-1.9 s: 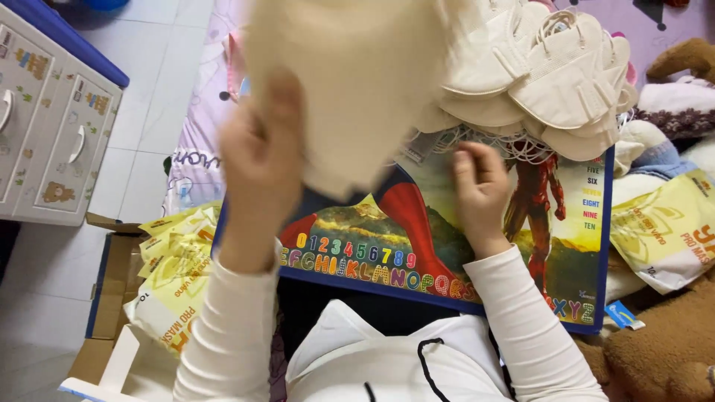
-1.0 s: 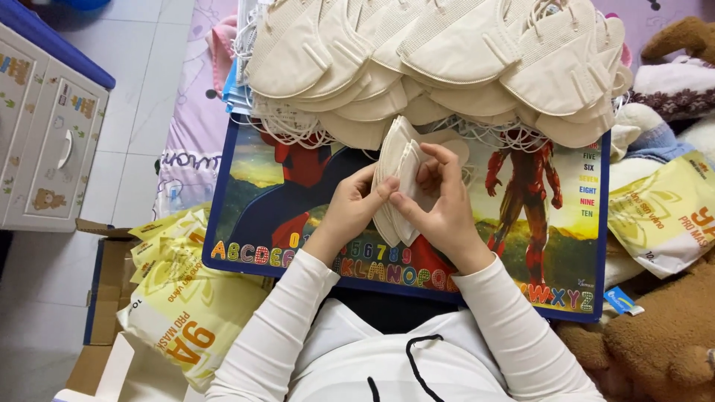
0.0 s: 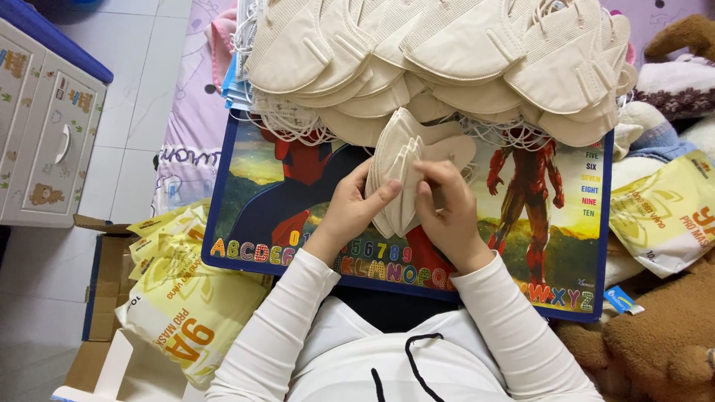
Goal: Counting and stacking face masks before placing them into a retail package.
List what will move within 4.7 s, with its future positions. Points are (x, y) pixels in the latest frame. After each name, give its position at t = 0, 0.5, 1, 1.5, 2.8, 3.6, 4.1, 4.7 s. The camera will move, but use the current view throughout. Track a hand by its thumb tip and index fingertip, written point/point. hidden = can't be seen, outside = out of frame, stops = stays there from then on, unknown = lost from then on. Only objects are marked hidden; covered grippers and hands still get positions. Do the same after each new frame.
stack of cream face masks: (402, 170) (407, 171) (411, 170) (411, 169) (420, 179) (419, 180) (417, 174) (412, 174)
left hand: (400, 186)/(394, 153) (405, 191)/(394, 150) (384, 168)/(388, 147) (400, 189)/(390, 149) (392, 193)/(401, 159) (388, 190)/(395, 159) (387, 202)/(397, 162) (384, 172)/(388, 156)
right hand: (420, 183)/(418, 159) (392, 204)/(423, 206) (433, 187)/(450, 169) (409, 195)/(421, 191) (432, 181)/(440, 145) (430, 184)/(436, 150) (402, 199)/(415, 169) (427, 194)/(428, 155)

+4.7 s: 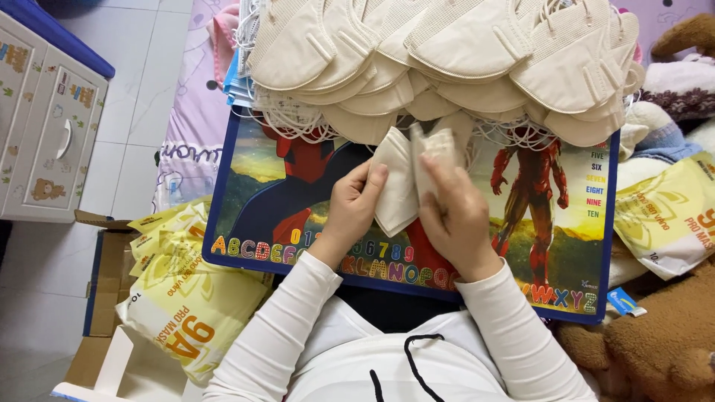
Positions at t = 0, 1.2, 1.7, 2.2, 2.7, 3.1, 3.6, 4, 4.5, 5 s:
single cream face mask: (469, 37) (469, 37) (460, 38) (480, 31) (431, 196) (414, 189) hidden hidden hidden hidden
left hand: (385, 170)/(390, 154) (408, 196)/(402, 157) (398, 188)/(397, 163) (398, 189)/(397, 161) (392, 188)/(403, 157) (387, 175)/(398, 150) (398, 189)/(406, 161) (402, 189)/(400, 152) (399, 185)/(402, 155) (404, 192)/(398, 143)
right hand: (428, 193)/(430, 154) (390, 213)/(405, 159) (475, 82)/(485, 37) (522, 46)/(513, 32) (437, 160)/(417, 154) (394, 171)/(418, 142) (393, 195)/(430, 142) (428, 193)/(420, 167) (407, 206)/(425, 160) (423, 190)/(425, 159)

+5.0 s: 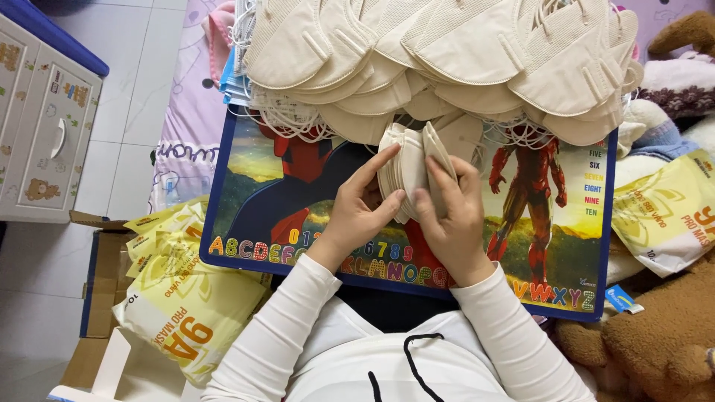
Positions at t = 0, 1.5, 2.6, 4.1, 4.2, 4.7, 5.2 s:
left hand: (403, 192)/(397, 142) (398, 189)/(394, 142) (391, 193)/(393, 144) (398, 192)/(392, 143) (398, 191)/(395, 148) (396, 189)/(392, 146) (390, 180)/(402, 163)
right hand: (422, 190)/(425, 158) (401, 203)/(424, 162) (405, 200)/(420, 168) (416, 193)/(414, 172) (402, 199)/(415, 172) (444, 178)/(438, 167) (432, 186)/(430, 157)

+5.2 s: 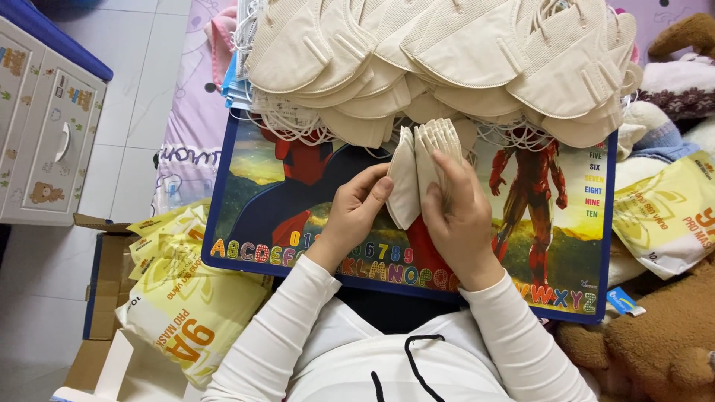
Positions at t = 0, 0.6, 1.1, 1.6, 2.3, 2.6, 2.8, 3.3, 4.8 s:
stack of cream face masks: (422, 170) (430, 167) (412, 161) (437, 161) (421, 156) (415, 157) stops
left hand: (390, 182)/(402, 165) (398, 189)/(400, 197) (402, 188)/(383, 145) (407, 189)/(400, 142) (376, 148)/(387, 148) (366, 149)/(387, 144) (363, 150)/(387, 143) stops
right hand: (432, 188)/(429, 159) (436, 196)/(435, 154) (386, 218)/(407, 161) (451, 185)/(495, 121) (525, 153)/(487, 164) (521, 152)/(505, 178) (488, 167)/(457, 176) (421, 208)/(432, 178) (476, 173)/(466, 182)

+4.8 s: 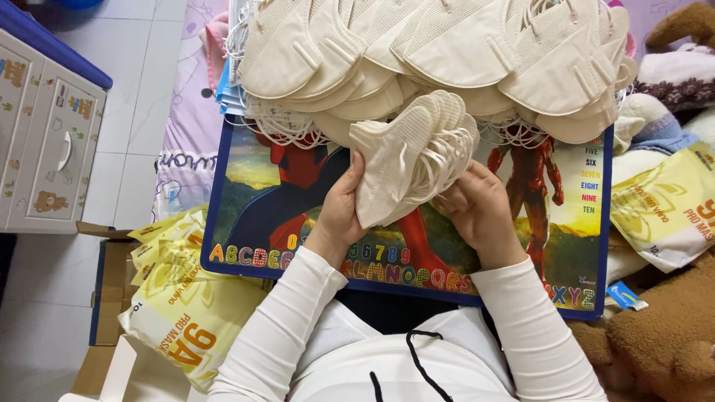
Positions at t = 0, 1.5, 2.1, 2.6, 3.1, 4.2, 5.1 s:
right hand: (470, 172)/(461, 181) (480, 167)/(475, 178) (420, 187)/(440, 163) (477, 161)/(473, 183) (452, 169)/(452, 167) (412, 209)/(435, 167) (468, 165)/(459, 178)

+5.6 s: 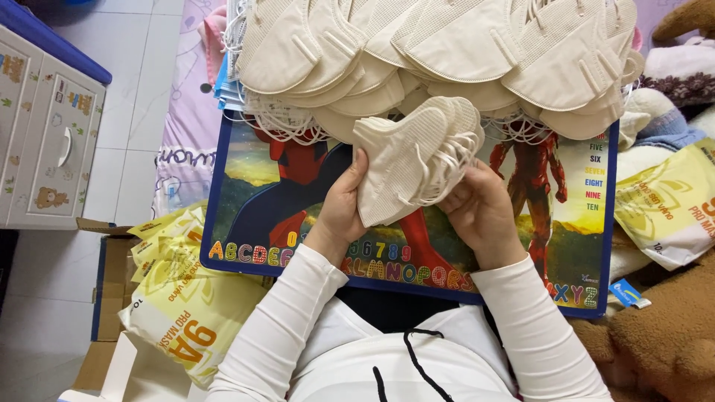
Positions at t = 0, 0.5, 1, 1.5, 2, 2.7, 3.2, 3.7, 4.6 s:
right hand: (462, 164)/(459, 174) (454, 178)/(451, 177) (472, 171)/(463, 181) (468, 168)/(468, 176) (433, 198)/(442, 161) (452, 164)/(455, 161) (487, 160)/(460, 164) (485, 161)/(474, 170) (452, 167)/(457, 165)

